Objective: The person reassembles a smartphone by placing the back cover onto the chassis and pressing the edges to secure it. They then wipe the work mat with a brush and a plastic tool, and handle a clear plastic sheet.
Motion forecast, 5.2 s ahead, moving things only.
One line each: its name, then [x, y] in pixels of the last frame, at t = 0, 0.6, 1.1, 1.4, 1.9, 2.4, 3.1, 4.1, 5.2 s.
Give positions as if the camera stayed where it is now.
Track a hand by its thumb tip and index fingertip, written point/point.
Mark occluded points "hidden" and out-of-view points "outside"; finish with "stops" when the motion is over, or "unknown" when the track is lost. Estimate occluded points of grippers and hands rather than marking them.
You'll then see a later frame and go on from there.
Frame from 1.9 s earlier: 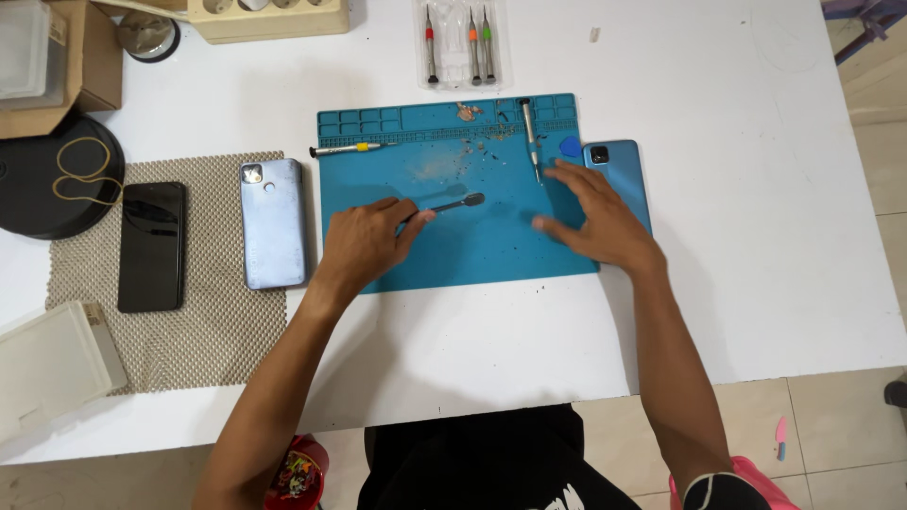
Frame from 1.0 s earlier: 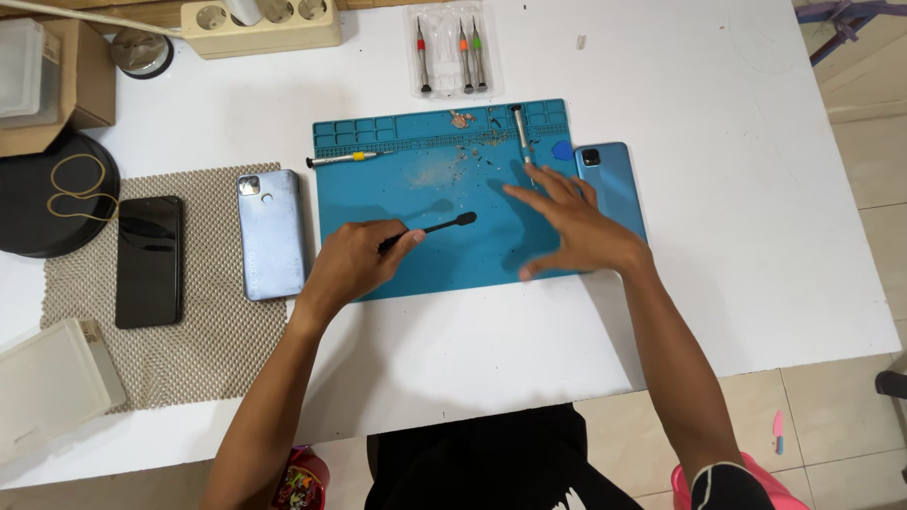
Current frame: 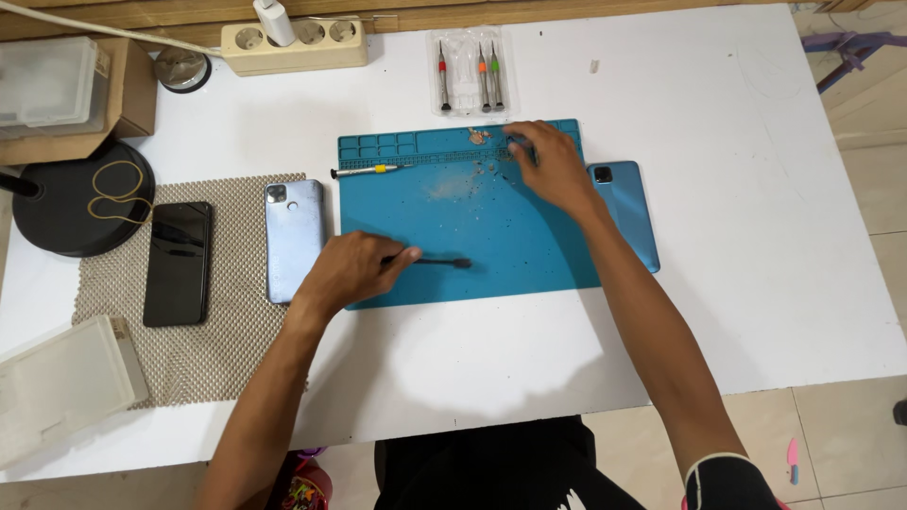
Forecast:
black cleaning brush: [419, 259] [456, 259] [482, 262] [478, 224] [480, 231] [488, 255] [460, 209] [492, 227] [480, 212]
silver screwdriver with pale blue band: [530, 152] [543, 155] stops
left hand: [416, 254]/[392, 269] [456, 251]/[429, 267] [482, 260]/[454, 271] [485, 228]/[456, 240] [487, 236]/[456, 248] [487, 257]/[466, 267] [467, 211]/[444, 224] [497, 234]/[472, 243] [484, 217]/[460, 233]
right hand: [512, 150]/[507, 134] [549, 168]/[550, 157] [555, 171]/[549, 159] [554, 176]/[556, 147] [554, 177]/[552, 152] [559, 174]/[555, 148] [563, 172]/[557, 150] [576, 179]/[555, 156] [547, 172]/[556, 148]

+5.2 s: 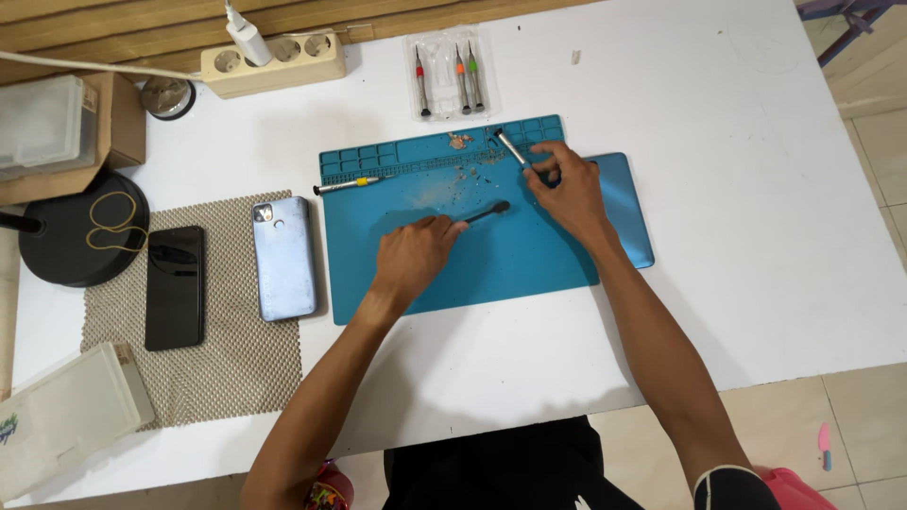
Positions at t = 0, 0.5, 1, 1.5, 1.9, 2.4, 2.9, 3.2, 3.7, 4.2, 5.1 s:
black cleaning brush: [461, 222] [490, 226] [493, 215] [487, 208] [489, 155] [500, 154] [458, 142] [443, 138] [561, 199] [590, 202] [580, 201]
silver screwdriver with pale blue band: [522, 160] [565, 145] [569, 148] [565, 152] [541, 163] [534, 172] [548, 161] [573, 154] [594, 177] [608, 186] [604, 180]
left hand: [464, 227]/[443, 244] [493, 232]/[469, 249] [491, 223]/[488, 215] [489, 213]/[485, 207] [531, 184]/[507, 190] [528, 190]/[511, 198] [462, 176]/[461, 177] [456, 156]/[444, 181] [572, 208]/[568, 208] [592, 195]/[574, 218] [566, 188]/[554, 174]
right hand: [527, 177]/[534, 152] [571, 162]/[575, 142] [571, 167]/[570, 148] [569, 167]/[564, 151] [545, 178]/[533, 167] [536, 187]/[527, 176] [550, 178]/[543, 166] [573, 167]/[571, 156] [596, 192]/[601, 177] [607, 194]/[620, 180] [578, 206]/[590, 186]

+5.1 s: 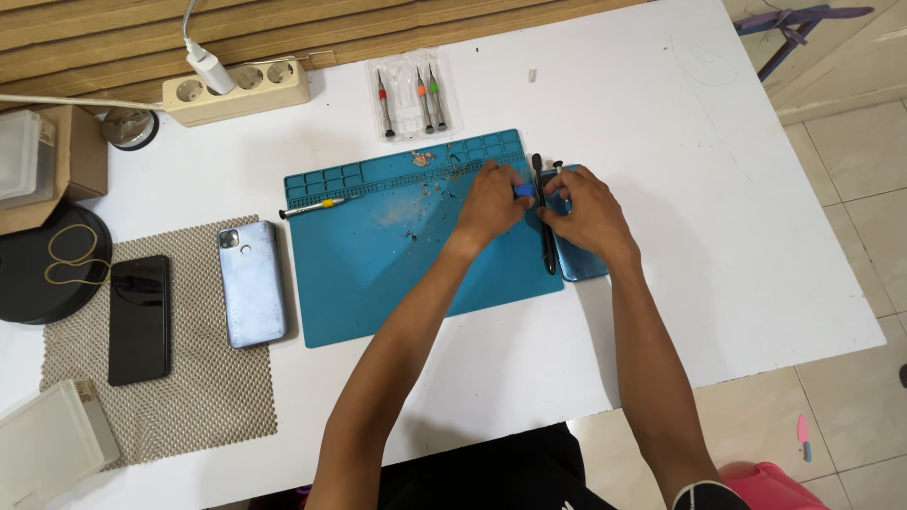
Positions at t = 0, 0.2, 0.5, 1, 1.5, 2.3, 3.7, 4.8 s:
blue plastic pry pick: [523, 190] [508, 191] [518, 244] [480, 216] [489, 229] [472, 256] [485, 288] [456, 283]
left hand: [529, 200]/[517, 187] [514, 193]/[507, 185] [523, 250]/[518, 246] [480, 214]/[480, 216] [488, 225]/[486, 228] [468, 255]/[472, 256] [487, 295]/[485, 292] [451, 289]/[453, 288]
right hand: [540, 217]/[551, 198] [535, 219]/[540, 203] [527, 219]/[519, 203] [528, 229]/[519, 213] [531, 228]/[519, 213] [516, 270]/[524, 212] stops

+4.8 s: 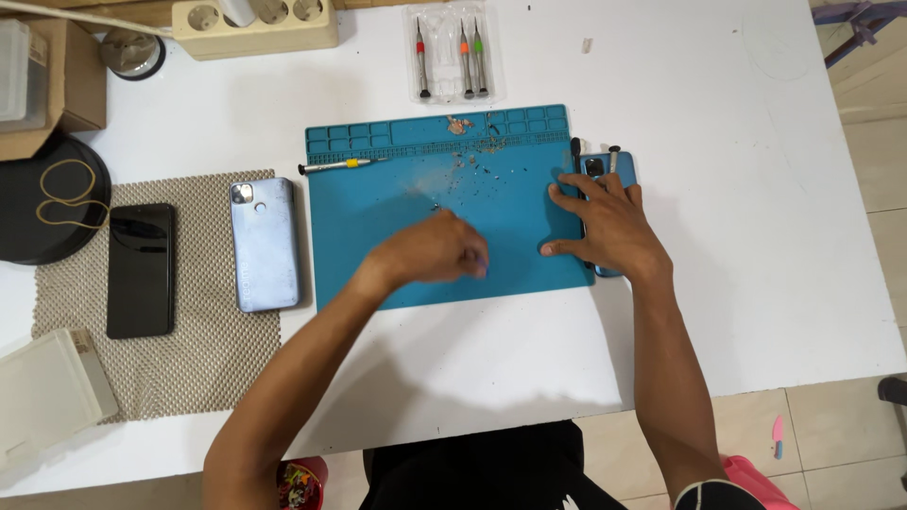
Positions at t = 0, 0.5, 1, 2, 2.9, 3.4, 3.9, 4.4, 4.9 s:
blue plastic pry pick: [480, 266] [472, 256] [467, 213] [443, 213] [399, 248] [425, 217] [418, 250] [402, 278] [367, 264]
left hand: [475, 272]/[476, 271] [466, 256]/[470, 259] [468, 220]/[463, 217] [442, 221]/[440, 217] [393, 250]/[398, 246] [421, 223]/[428, 221] [414, 252]/[419, 254] [393, 282]/[402, 281] [359, 262]/[366, 266]

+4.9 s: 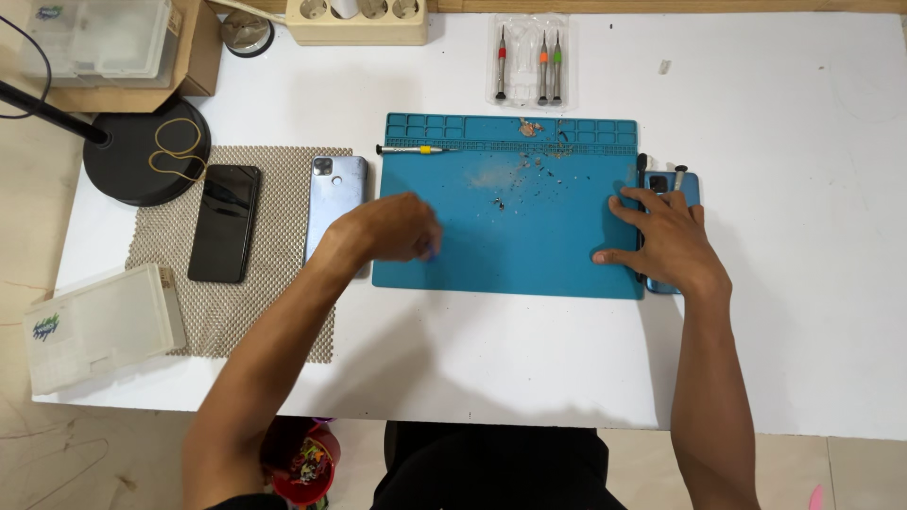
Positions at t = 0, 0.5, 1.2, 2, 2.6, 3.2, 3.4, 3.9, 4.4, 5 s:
blue plastic pry pick: [429, 251] [469, 210] [494, 199] [489, 221] [469, 215] [441, 217] [469, 191] [406, 182] hidden hidden
left hand: [422, 247]/[427, 253] [461, 215]/[468, 217] [482, 202]/[486, 206] [489, 222]/[491, 222] [468, 216]/[473, 217] [442, 217]/[447, 219] [468, 192]/[470, 192] [405, 186]/[403, 185] [482, 171]/[482, 167] [480, 167]/[483, 160]

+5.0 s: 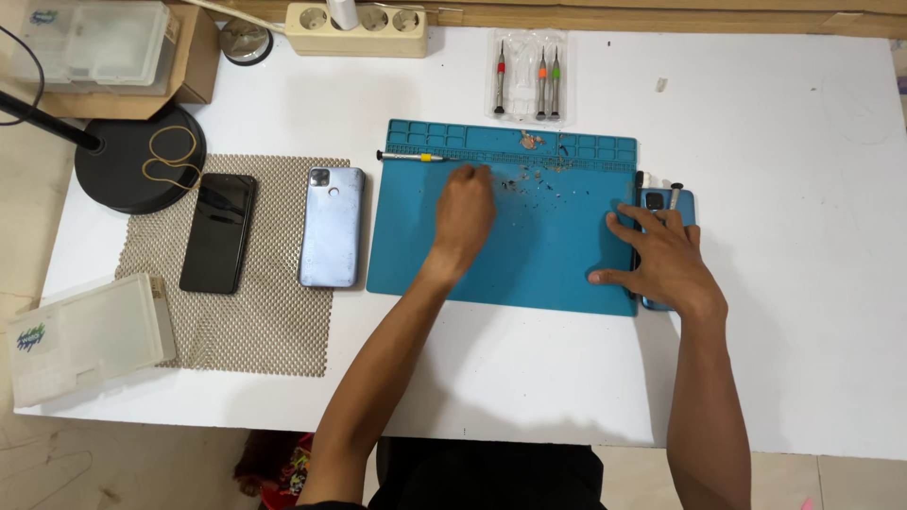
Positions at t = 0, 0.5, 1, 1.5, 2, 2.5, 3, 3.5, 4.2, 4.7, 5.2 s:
silver screwdriver with pale blue band: [672, 211] [672, 211] [672, 211] [672, 211] [672, 211] [672, 211] [672, 211] [678, 221] [637, 220] [654, 225] [654, 225]
left hand: [478, 182]/[480, 174] [492, 173]/[493, 159] [401, 190]/[403, 193] [440, 179]/[438, 169] [413, 181]/[408, 160] [458, 213]/[429, 239] [490, 217]/[467, 258] [637, 253]/[613, 236] [629, 251]/[613, 239] [627, 251]/[608, 245] [629, 253]/[609, 248]
right hand: [588, 291]/[614, 227] [589, 293]/[614, 227] [590, 292]/[615, 229] [589, 288]/[614, 229] [600, 247]/[605, 221] [597, 217]/[619, 243] [629, 214]/[642, 248] [664, 235]/[688, 220] [635, 233]/[641, 223] [657, 254]/[711, 226] [646, 270]/[714, 230]

